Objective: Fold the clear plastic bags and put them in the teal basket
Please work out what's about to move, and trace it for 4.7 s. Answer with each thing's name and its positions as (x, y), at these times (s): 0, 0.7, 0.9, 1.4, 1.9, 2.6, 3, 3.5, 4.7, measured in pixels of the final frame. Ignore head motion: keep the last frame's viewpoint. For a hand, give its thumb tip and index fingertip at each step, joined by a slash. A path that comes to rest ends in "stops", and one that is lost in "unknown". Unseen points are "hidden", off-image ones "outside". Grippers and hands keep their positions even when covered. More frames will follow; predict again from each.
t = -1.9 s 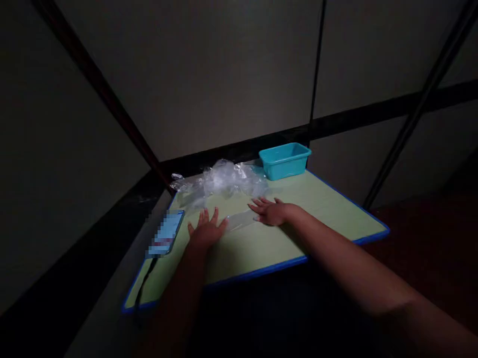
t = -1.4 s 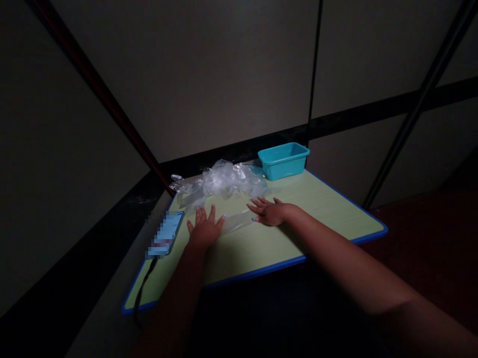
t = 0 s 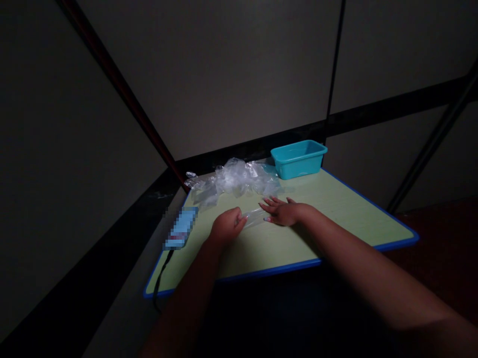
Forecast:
left hand: (246, 218)/(241, 224) (209, 198)/(218, 209) (195, 200)/(216, 202) (188, 205)/(209, 203) (222, 199)/(241, 202) (237, 216)/(232, 206) (244, 214)/(241, 200) (243, 221)/(245, 206) (236, 213)/(236, 202)

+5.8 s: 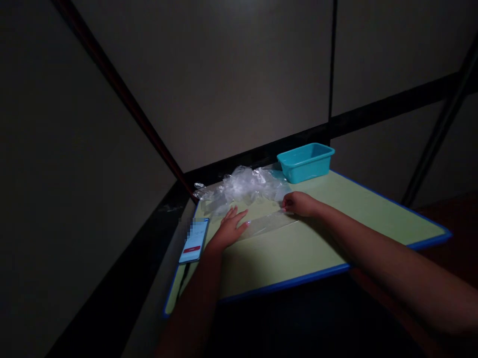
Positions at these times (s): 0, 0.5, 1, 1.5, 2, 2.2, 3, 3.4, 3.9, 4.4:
clear plastic bag folded into a strip: (259, 226) (260, 222) (266, 222) (265, 220) (266, 218) (266, 217) (268, 218) (271, 222) (267, 222) (265, 225)
left hand: (247, 223)/(245, 211) (253, 228)/(250, 213) (275, 234)/(263, 214) (275, 234)/(263, 213) (265, 228)/(263, 212) (267, 228)/(263, 212) (266, 226)/(265, 213) (276, 230)/(267, 213) (273, 227)/(262, 211) (256, 223)/(247, 212)
right hand: (283, 210)/(284, 209) (282, 210)/(285, 210) (282, 209)/(282, 205) (277, 202)/(281, 195) (276, 200)/(279, 195) (276, 199)/(279, 195) (275, 195)/(280, 203) (284, 211)/(283, 207) (280, 202)/(277, 194) (272, 218)/(266, 205)

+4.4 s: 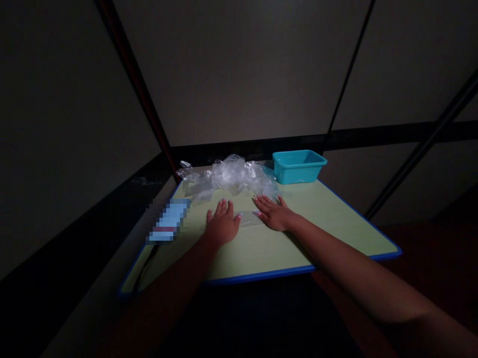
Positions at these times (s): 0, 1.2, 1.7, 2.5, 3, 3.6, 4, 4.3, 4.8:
clear plastic bag folded into a strip: (247, 218) (248, 219) (242, 218) (249, 217) (242, 219) (246, 218) (236, 217) (243, 219) (243, 218)
left hand: (240, 215)/(232, 202) (242, 219)/(235, 207) (229, 212)/(215, 202) (251, 216)/(244, 205) (228, 213)/(218, 204) (242, 211)/(232, 200) (266, 213)/(254, 203) (234, 215)/(225, 204) (233, 214)/(223, 201)

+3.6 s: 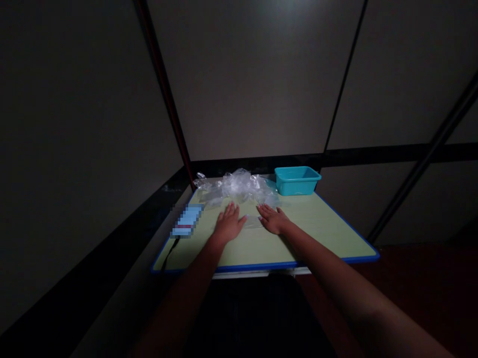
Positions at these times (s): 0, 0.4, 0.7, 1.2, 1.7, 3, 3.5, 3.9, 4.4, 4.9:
clear plastic bag folded into a strip: (249, 222) (241, 221) (247, 223) (247, 222) (236, 221) (248, 221) (245, 221) stops
left hand: (246, 216)/(238, 207) (266, 219)/(257, 210) (239, 219)/(233, 210) (239, 218)/(231, 208) (266, 218)/(260, 209) (241, 209)/(243, 204) (219, 199)/(219, 198) (211, 194)/(217, 196) (202, 192)/(216, 191) (205, 190)/(222, 188)
right hand: (259, 218)/(258, 207) (261, 218)/(258, 208) (260, 217)/(258, 206) (260, 217)/(257, 206) (261, 219)/(258, 208) (274, 206)/(274, 203) (272, 216)/(277, 212) (270, 216)/(275, 216) stops

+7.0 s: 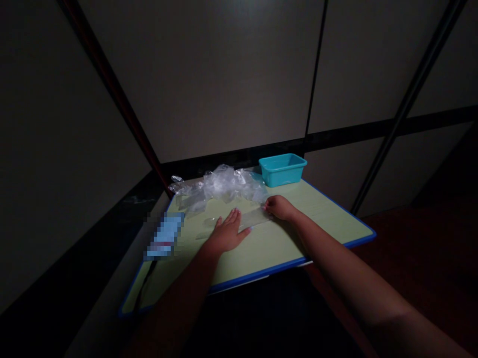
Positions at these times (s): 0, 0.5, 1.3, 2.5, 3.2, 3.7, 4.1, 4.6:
clear plastic bag folded into a strip: (243, 220) (244, 219) (247, 211) (244, 204) (245, 211) (242, 206) (242, 217) (240, 219)
left hand: (250, 228)/(244, 212) (250, 229)/(244, 213) (250, 221)/(244, 207) (244, 207)/(247, 206) (242, 206)/(248, 199) (246, 206)/(252, 200) (238, 199)/(248, 201) (231, 203)/(234, 205)
right hand: (265, 209)/(266, 212) (261, 202)/(263, 197) (255, 199)/(259, 195) (258, 193)/(260, 192) (247, 216)/(246, 210) (247, 217)/(246, 217) (246, 221)/(248, 221) (245, 222)/(249, 224)

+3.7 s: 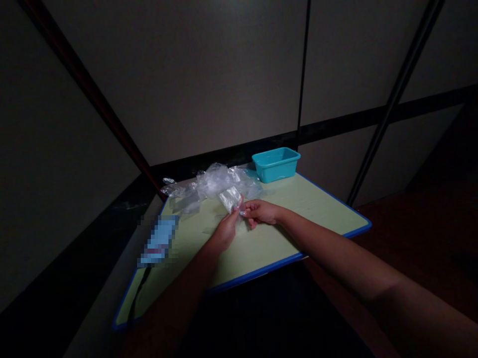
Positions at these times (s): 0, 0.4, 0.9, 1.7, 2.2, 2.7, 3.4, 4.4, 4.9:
clear plastic bag folded into a strip: (235, 205) (235, 216) (234, 219) (237, 220) (238, 219) (247, 220) (249, 226) (234, 224) (226, 227)
left hand: (239, 205)/(246, 198) (231, 198)/(241, 199) (224, 202)/(228, 205) (231, 206)/(235, 204) (226, 201)/(232, 200) (243, 227)/(241, 212) (237, 224)/(232, 212) (216, 210)/(210, 208) (258, 225)/(249, 208)
right hand: (240, 216)/(240, 216) (240, 220)/(243, 219) (239, 221)/(243, 223) (241, 212)/(240, 203) (248, 213)/(246, 209) (261, 207)/(259, 204) (255, 191)/(260, 207) (251, 206)/(248, 196) (246, 216)/(237, 206)

